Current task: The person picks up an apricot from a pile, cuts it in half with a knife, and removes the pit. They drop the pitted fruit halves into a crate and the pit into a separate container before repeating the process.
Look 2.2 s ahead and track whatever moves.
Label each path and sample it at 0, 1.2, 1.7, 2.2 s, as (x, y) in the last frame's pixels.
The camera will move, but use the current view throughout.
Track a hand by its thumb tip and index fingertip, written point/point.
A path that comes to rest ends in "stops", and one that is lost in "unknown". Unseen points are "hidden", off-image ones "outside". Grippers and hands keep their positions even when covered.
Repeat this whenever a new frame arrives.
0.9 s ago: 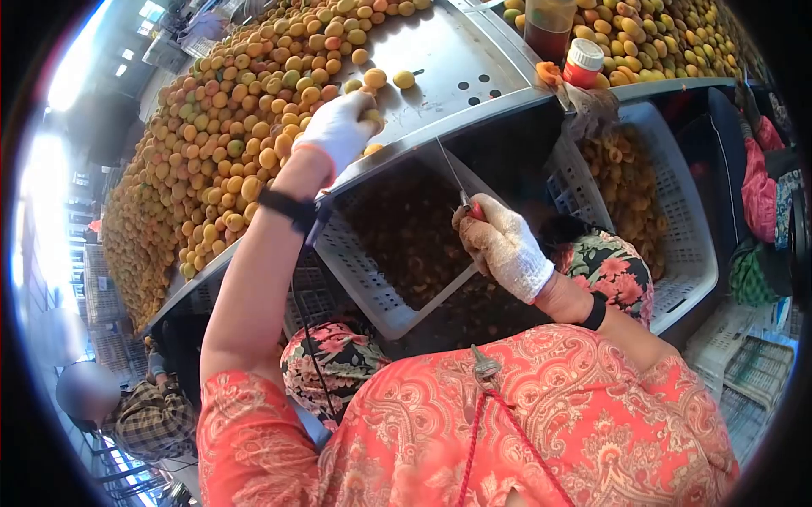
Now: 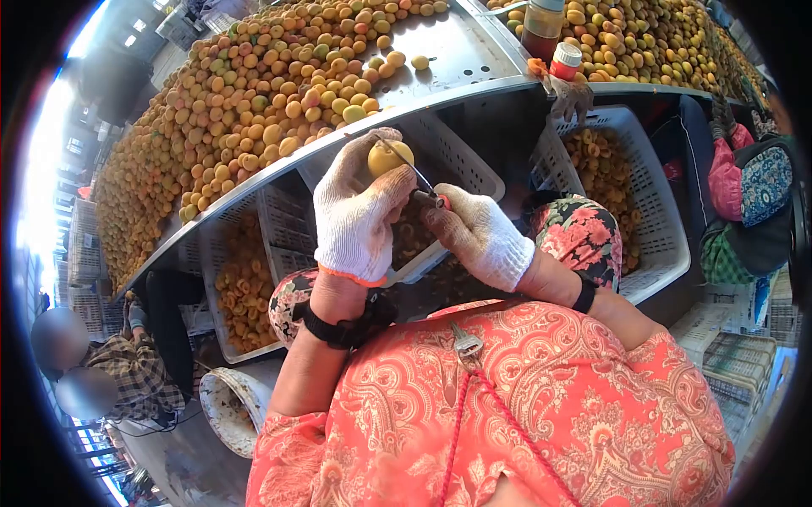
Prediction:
small red-handled knife: (422, 180) (432, 174) (434, 174) (455, 114)
yellow-orange apricot: (390, 158) (413, 151) (415, 150) (445, 160)
left hand: (407, 171)/(395, 137) (387, 138)/(421, 155) (414, 145)/(419, 151) (429, 162)/(440, 161)
right hand: (425, 214)/(437, 220) (432, 199)/(440, 202) (430, 197)/(441, 201) (452, 159)/(457, 158)

